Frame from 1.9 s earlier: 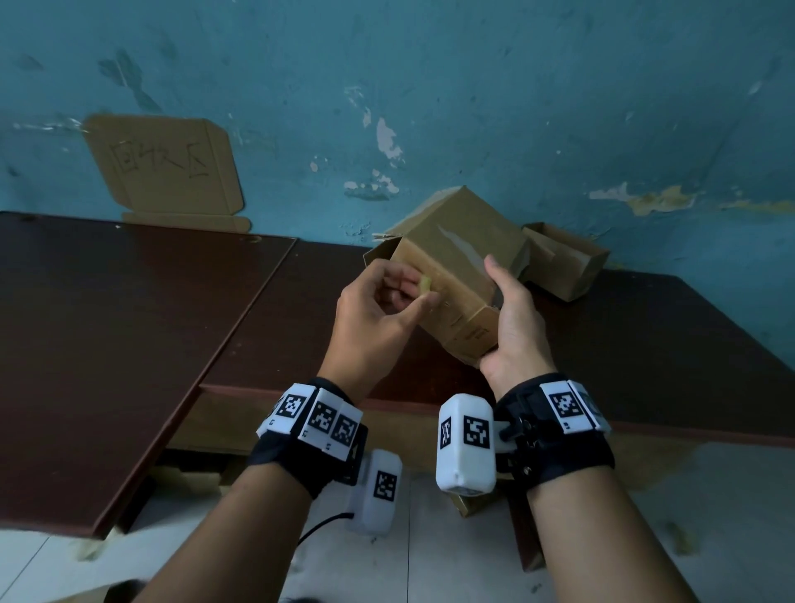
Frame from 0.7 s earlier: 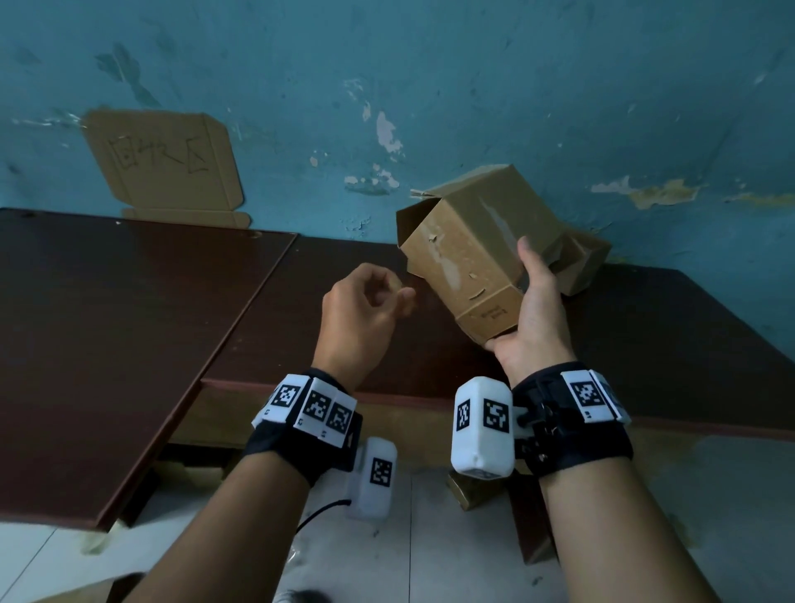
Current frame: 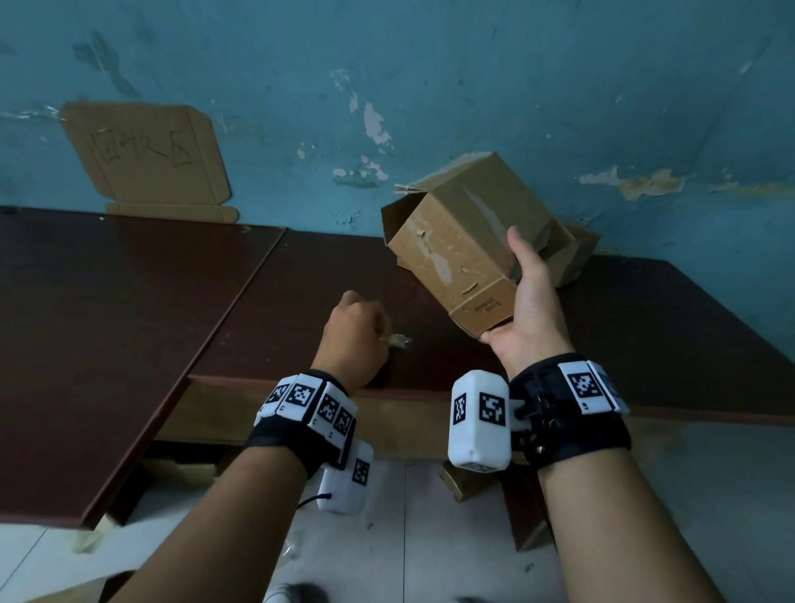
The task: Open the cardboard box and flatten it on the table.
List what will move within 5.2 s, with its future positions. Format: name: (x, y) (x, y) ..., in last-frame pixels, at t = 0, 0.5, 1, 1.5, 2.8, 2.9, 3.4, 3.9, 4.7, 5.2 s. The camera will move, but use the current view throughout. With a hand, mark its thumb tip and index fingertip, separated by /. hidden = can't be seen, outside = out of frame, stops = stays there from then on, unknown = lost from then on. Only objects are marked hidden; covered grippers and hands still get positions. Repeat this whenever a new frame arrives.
larger brown cardboard box: (470, 240) (454, 245) (418, 254) (417, 245) (422, 236) (428, 239) (419, 255) (414, 262) (442, 279) (435, 271)
left hand: (380, 334)/(385, 325) (374, 317)/(365, 311) (328, 227)/(360, 246) (345, 227)/(371, 239) (406, 323)/(412, 263) (402, 301)/(405, 220) (371, 260)/(375, 229) (396, 290)/(381, 275) (385, 292)/(407, 295) (382, 282)/(413, 281)
right hand: (501, 229)/(492, 257) (489, 232)/(482, 259) (447, 246)/(449, 260) (446, 241)/(445, 248) (416, 262)/(447, 226) (433, 273)/(450, 226) (436, 277)/(444, 239) (451, 275)/(454, 243) (478, 265)/(552, 166) (487, 221)/(475, 240)

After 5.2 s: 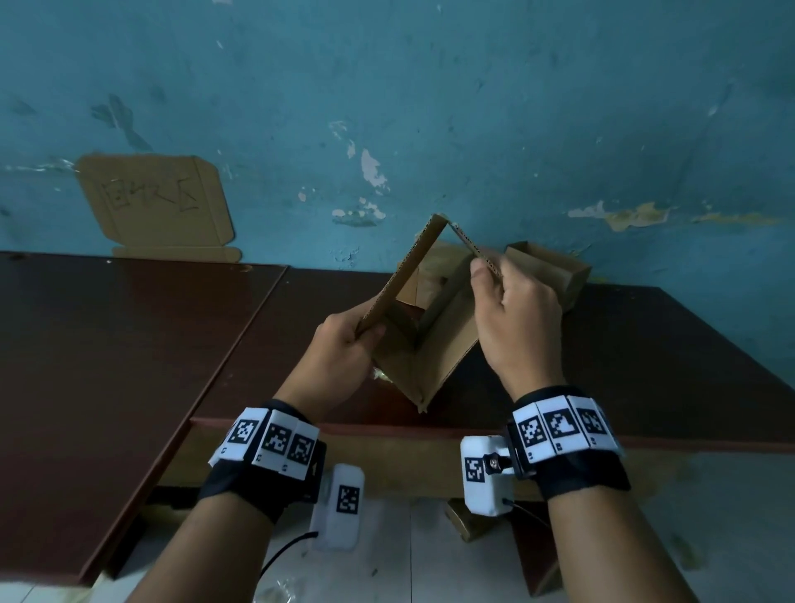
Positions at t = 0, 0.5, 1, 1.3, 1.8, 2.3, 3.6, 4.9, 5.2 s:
larger brown cardboard box: (432, 311) (417, 284) (415, 267) (427, 283) (417, 300) (384, 303) (295, 288) (152, 306) (164, 310)
left hand: (382, 322)/(411, 322) (362, 297)/(382, 281) (355, 288)/(377, 273) (353, 278)/(396, 274) (343, 259)/(385, 258) (327, 246)/(375, 264) (202, 236)/(278, 244) (51, 312)/(47, 297) (83, 341)/(102, 327)
right hand: (480, 262)/(470, 280) (516, 240)/(489, 226) (441, 276)/(494, 226) (473, 265)/(467, 253) (471, 257)/(447, 254) (424, 295)/(401, 284) (222, 266)/(265, 224) (44, 346)/(131, 304) (81, 358)/(144, 324)

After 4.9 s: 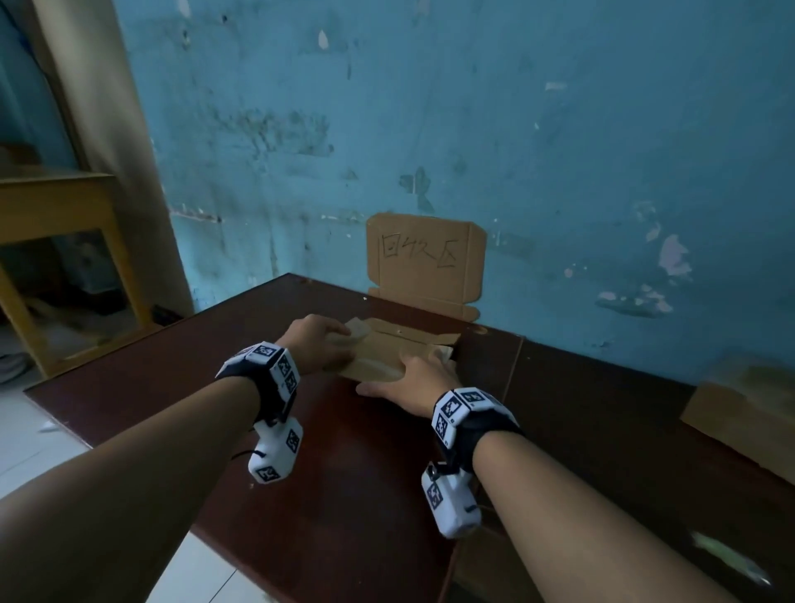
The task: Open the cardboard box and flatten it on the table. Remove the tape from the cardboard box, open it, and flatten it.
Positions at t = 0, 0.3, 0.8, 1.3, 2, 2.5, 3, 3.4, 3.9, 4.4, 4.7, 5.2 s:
larger brown cardboard box: (395, 348) (400, 352) (407, 338) (406, 331) (383, 324) stops
small taped cardboard box: (749, 413) (749, 413) (749, 413) (749, 413) (749, 413) (749, 413) (749, 413) (731, 393) (685, 388) (660, 409) (667, 413) (705, 432)
left hand: (354, 352)/(348, 335) (364, 380)/(374, 368) unknown
right hand: (357, 388)/(406, 355) (368, 400)/(407, 374) (388, 374)/(412, 361) (393, 362)/(432, 336) (510, 349)/(545, 322) (711, 395)/(720, 390) outside outside outside outside outside outside

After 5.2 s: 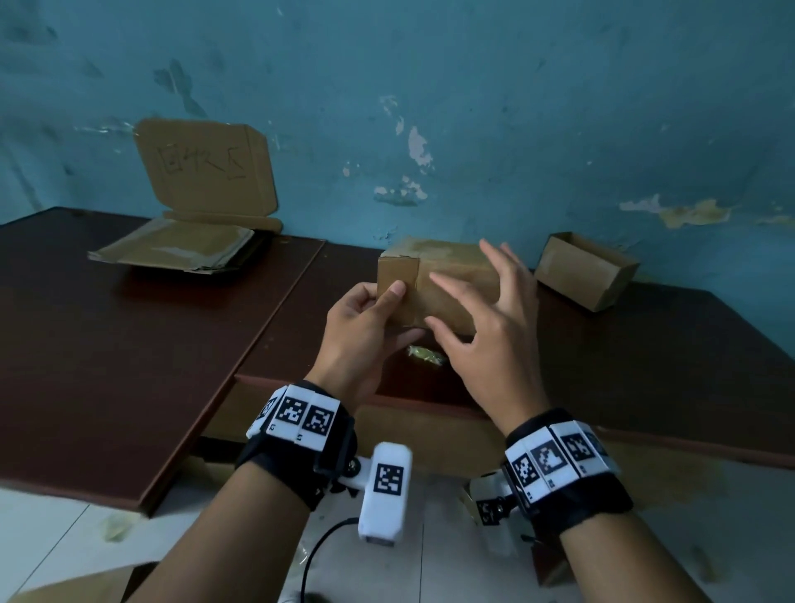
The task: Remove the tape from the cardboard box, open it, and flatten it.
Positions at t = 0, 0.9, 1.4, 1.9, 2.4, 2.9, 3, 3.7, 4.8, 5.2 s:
small taped cardboard box: (437, 283) (445, 284) (447, 285) (458, 271) (451, 278) (449, 279) (448, 279) (442, 285) (435, 290) (434, 293)
left hand: (399, 286)/(396, 301) (403, 292)/(404, 306) (403, 290)/(403, 307) (418, 293)/(412, 304) (410, 293)/(408, 307) (411, 292)/(408, 307) (410, 291)/(408, 305) (403, 288)/(403, 302) (396, 283)/(395, 299) (394, 284)/(393, 301)
right hand: (434, 318)/(440, 274) (439, 315)/(433, 282) (434, 311)/(435, 300) (442, 282)/(498, 252) (446, 289)/(477, 257) (452, 295)/(478, 259) (448, 290)/(476, 260) (442, 294)/(475, 257) (436, 304)/(472, 261) (446, 308)/(470, 260)

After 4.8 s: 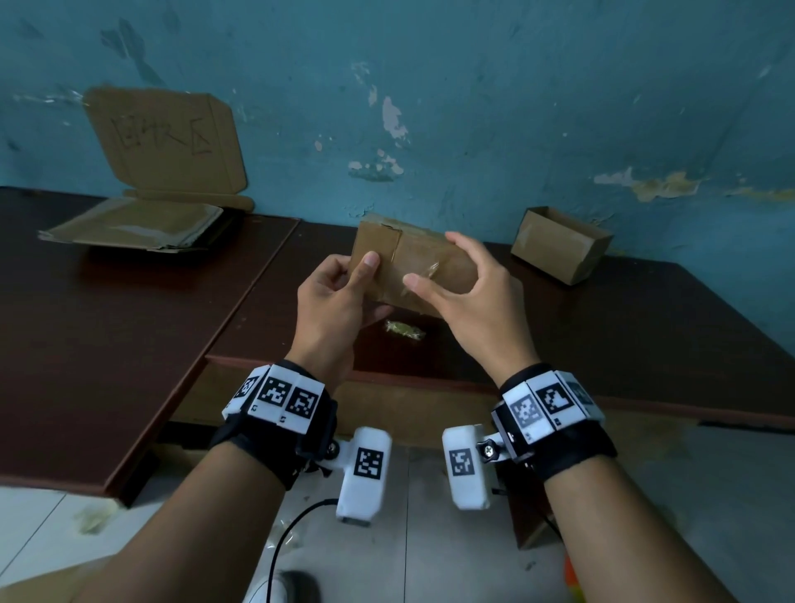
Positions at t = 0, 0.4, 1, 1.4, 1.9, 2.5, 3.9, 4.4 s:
right hand: (412, 275)/(448, 231) (422, 280)/(446, 232) (418, 279)/(444, 234) (428, 282)/(447, 231) (430, 281)/(452, 232) (435, 286)/(452, 235) (445, 290)/(456, 237) (427, 285)/(454, 236)

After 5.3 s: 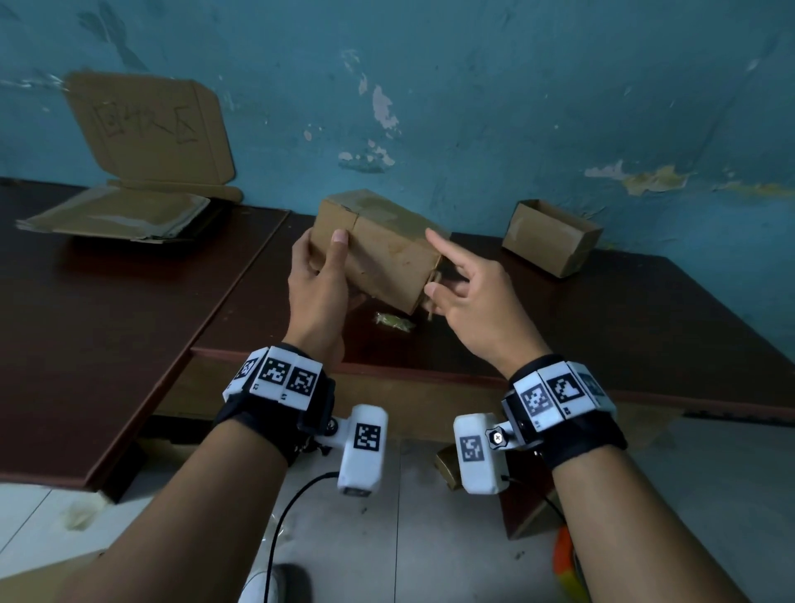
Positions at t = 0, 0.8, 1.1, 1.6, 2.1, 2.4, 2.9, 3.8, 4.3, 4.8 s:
small taped cardboard box: (379, 250) (406, 260) (416, 257) (415, 259) (419, 263) (420, 264) (418, 265) (416, 266) (412, 261) (406, 261)
left hand: (339, 230)/(325, 228) (369, 224)/(358, 239) (369, 220)/(386, 232) (359, 223)/(410, 234) (369, 224)/(411, 241) (361, 229)/(411, 254) (357, 230)/(404, 258) (350, 227)/(401, 255) (380, 232)/(373, 241) (391, 242)/(364, 240)
right hand: (431, 289)/(426, 230) (417, 274)/(462, 200) (421, 265)/(455, 204) (389, 278)/(450, 215) (389, 288)/(452, 221) (407, 277)/(451, 222) (407, 283)/(453, 224) (406, 282)/(447, 222) (419, 272)/(447, 225) (410, 292)/(447, 228)

